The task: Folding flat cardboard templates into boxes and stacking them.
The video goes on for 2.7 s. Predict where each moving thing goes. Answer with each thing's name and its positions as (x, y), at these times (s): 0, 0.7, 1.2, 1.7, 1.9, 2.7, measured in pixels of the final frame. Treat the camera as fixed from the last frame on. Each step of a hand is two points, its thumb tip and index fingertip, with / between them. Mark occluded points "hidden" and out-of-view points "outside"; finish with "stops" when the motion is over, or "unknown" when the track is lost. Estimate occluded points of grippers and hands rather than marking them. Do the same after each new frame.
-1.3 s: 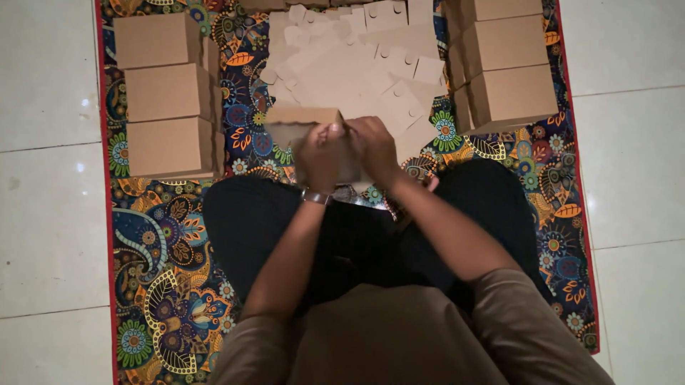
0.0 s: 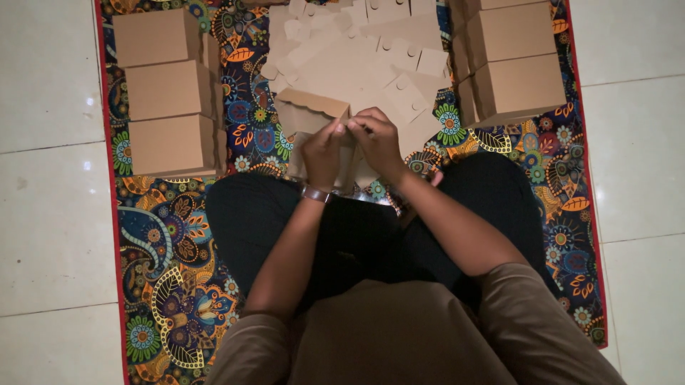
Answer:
brown cardboard box: (314, 130) (315, 130) (331, 129) (350, 118) (353, 126) (350, 125)
left hand: (339, 127)/(337, 118) (343, 129)/(344, 117) (319, 129)/(306, 109) (314, 127)/(307, 99) (316, 127)/(320, 110) (320, 138)/(327, 109)
right hand: (350, 121)/(348, 122) (343, 126)/(346, 124) (365, 120)/(372, 99) (389, 109)/(388, 75) (398, 119)/(387, 90) (387, 147)/(366, 112)

